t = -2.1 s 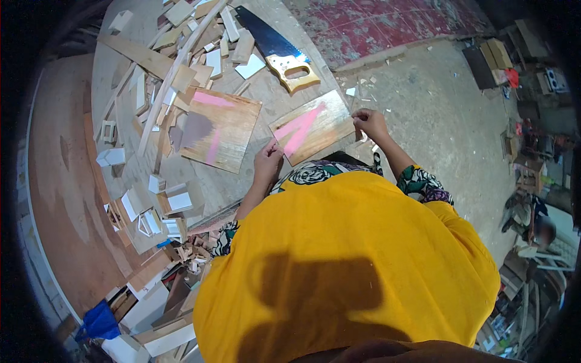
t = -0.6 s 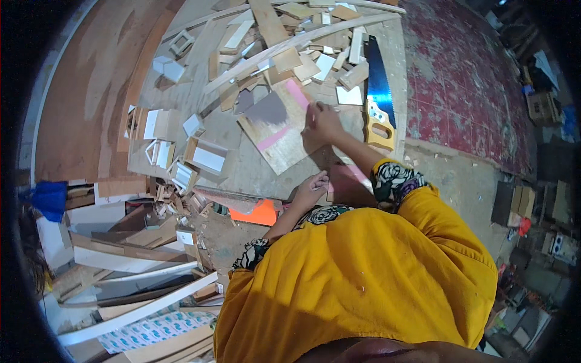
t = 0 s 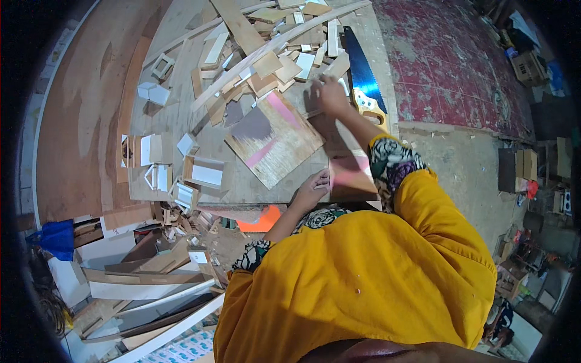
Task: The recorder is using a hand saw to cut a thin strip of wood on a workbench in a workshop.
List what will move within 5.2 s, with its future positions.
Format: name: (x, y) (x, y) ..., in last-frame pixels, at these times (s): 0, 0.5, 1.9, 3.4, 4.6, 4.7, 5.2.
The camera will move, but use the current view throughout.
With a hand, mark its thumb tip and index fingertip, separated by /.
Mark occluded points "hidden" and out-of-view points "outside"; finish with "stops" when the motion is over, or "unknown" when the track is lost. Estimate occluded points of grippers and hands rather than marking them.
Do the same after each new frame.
left hand: (326, 190)/(326, 171) (324, 190)/(324, 170) (324, 177)/(325, 161) (335, 192)/(342, 170) (380, 181)/(380, 151) stops
right hand: (314, 93)/(314, 81) (319, 84)/(310, 73) (386, 212)/(385, 208) (382, 202)/(381, 210) (382, 205)/(382, 209) (384, 198)/(385, 200) (387, 180)/(390, 181)

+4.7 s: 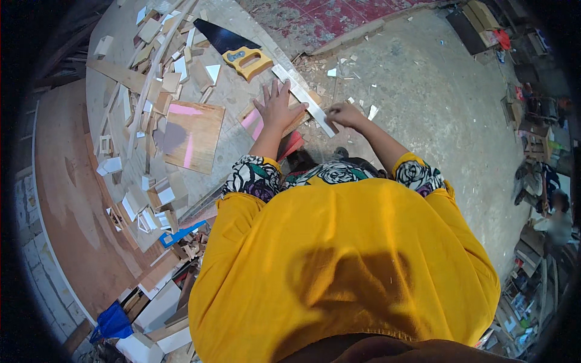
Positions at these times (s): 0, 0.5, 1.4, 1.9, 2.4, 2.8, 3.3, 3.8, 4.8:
plywood board with pink V mark: (280, 113) (279, 112) (279, 114) (280, 116) (277, 118) (274, 120) (272, 122) (274, 122) (276, 112)
hand saw with yellow handle: (233, 47) (233, 47) (233, 47) (233, 47) (233, 47) (233, 47) (233, 47) (231, 41) (317, 125)
straight pale wood strip: (304, 100) (306, 100) (309, 102) (311, 103) (307, 106) (304, 108) (300, 111) (313, 115) (296, 109)
right hand: (324, 118)/(330, 119) (317, 100)/(323, 99) (324, 104)/(329, 103) (323, 105)/(328, 103) (322, 104)/(327, 103) (318, 108)/(322, 106) (281, 80)/(279, 76) (257, 67)/(256, 61) (340, 163)/(347, 162)

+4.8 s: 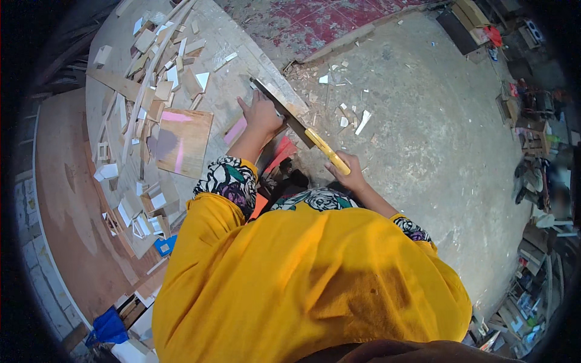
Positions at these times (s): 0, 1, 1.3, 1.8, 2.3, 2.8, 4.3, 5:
plywood board with pink V mark: (263, 118) (265, 117) (263, 116) (264, 116) (264, 118) (261, 117) (264, 111) (282, 101)
hand saw with yellow handle: (301, 127) (309, 133) (310, 134) (312, 137) (296, 117) (294, 113) (344, 114) (325, 109)
straight pale wood strip: (283, 114) (280, 115) (281, 115) (280, 113) (281, 116) (278, 112) (191, 109) (191, 109)
left hand: (280, 117)/(266, 98) (272, 119)/(263, 105) (273, 119)/(264, 106) (277, 118)/(267, 108) (277, 116)/(266, 103) (276, 112)/(257, 95) (273, 119)/(246, 96) (304, 104)/(286, 78)
right hand: (327, 165)/(335, 165) (337, 173)/(339, 172) (336, 174)/(336, 171) (343, 175)/(340, 171) (328, 152)/(330, 149) (326, 146)/(329, 144) (363, 156)/(365, 154) (351, 154)/(357, 156)

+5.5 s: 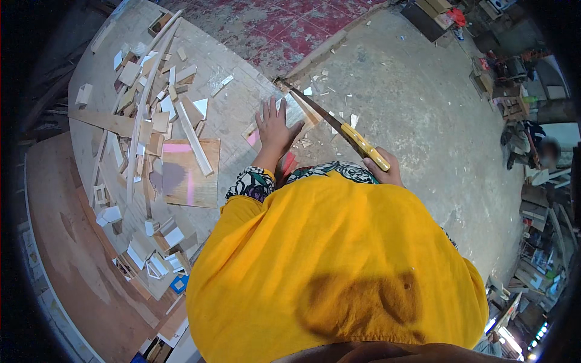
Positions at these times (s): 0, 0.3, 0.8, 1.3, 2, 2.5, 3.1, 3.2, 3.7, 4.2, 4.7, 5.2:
hand saw with yellow handle: (334, 123) (345, 120) (351, 124) (342, 125) (331, 126) (332, 126) (313, 109) (319, 114) (306, 105) (300, 99) (319, 114) (311, 108)
left hand: (302, 123)/(282, 99) (304, 137)/(283, 103) (294, 134)/(274, 102) (294, 134)/(275, 103) (301, 124)/(278, 100) unknown

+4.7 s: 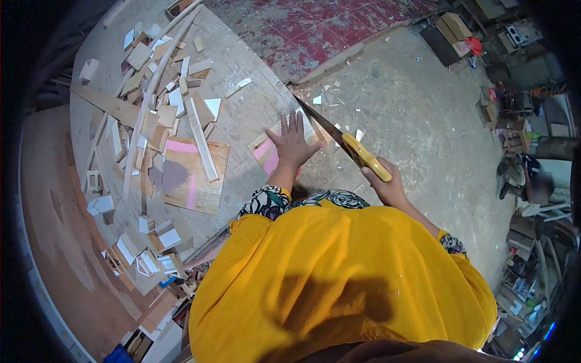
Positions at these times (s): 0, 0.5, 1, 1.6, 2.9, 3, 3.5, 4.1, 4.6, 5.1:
hand saw with yellow handle: (338, 136) (330, 128) (349, 149) (336, 137) (350, 146) (346, 142) (347, 142) (336, 133) (358, 153) (339, 136)
right hand: (364, 170)/(366, 170) (350, 161)/(359, 145) (374, 190)/(378, 169) (358, 178)/(357, 160) (376, 179)/(373, 160) (371, 174)/(368, 155) (373, 172)/(370, 153) (355, 158)/(352, 139) (387, 187)/(384, 167) (358, 161)/(356, 143)

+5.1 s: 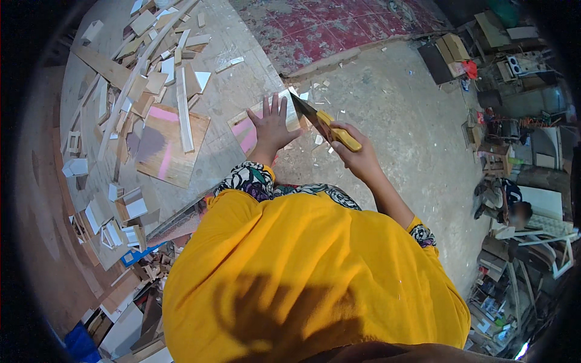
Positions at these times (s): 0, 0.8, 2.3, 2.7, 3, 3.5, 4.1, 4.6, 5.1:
hand saw with yellow handle: (320, 120) (326, 127) (330, 132) (329, 133) (346, 148) (314, 154) (350, 140) (300, 99) (241, 59)
right hand: (336, 147)/(336, 129) (345, 157)/(344, 138) (350, 160)/(350, 141) (347, 163)/(347, 143) (373, 182)/(370, 160) (325, 169)/(326, 155) (364, 171)/(367, 154) (321, 136)/(319, 115) (256, 97)/(240, 89)

